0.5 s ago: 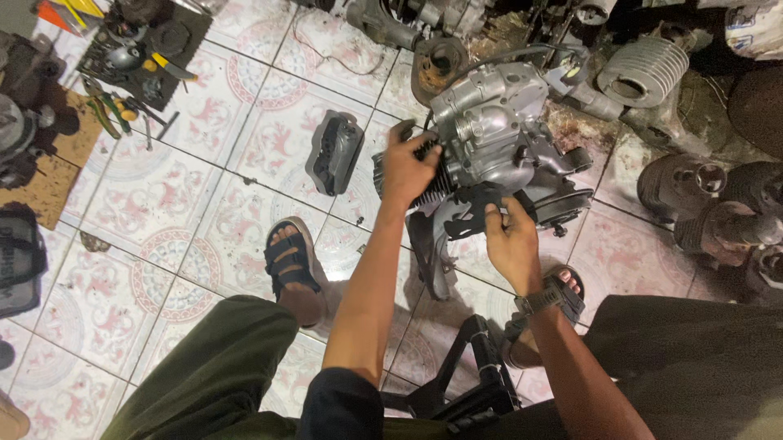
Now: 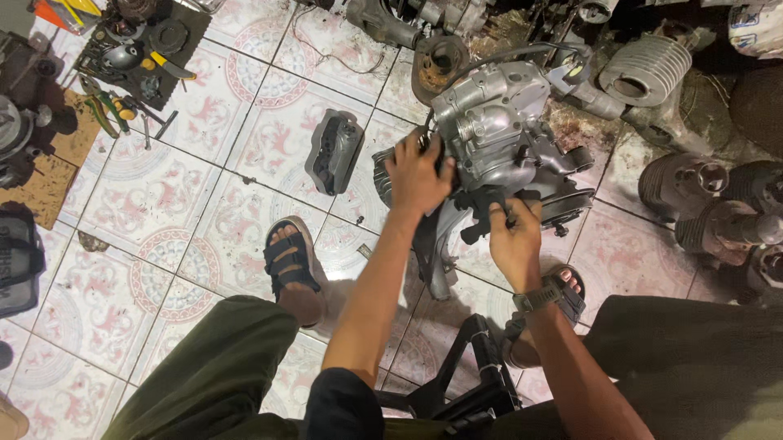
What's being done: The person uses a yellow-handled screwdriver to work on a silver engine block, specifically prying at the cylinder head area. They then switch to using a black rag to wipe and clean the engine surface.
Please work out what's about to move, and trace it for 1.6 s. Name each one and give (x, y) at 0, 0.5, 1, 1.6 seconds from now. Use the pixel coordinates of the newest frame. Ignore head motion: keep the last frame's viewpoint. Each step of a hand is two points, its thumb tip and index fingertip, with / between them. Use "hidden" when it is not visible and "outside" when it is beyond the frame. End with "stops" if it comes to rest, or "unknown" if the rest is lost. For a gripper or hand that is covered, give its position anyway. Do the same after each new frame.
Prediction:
left hand: (450, 162)/(438, 142) (474, 164)/(459, 143) (478, 163)/(458, 136) (412, 172)/(419, 190)
right hand: (497, 207)/(497, 210) (507, 205)/(506, 206) (527, 205)/(522, 207) (511, 205)/(506, 214)

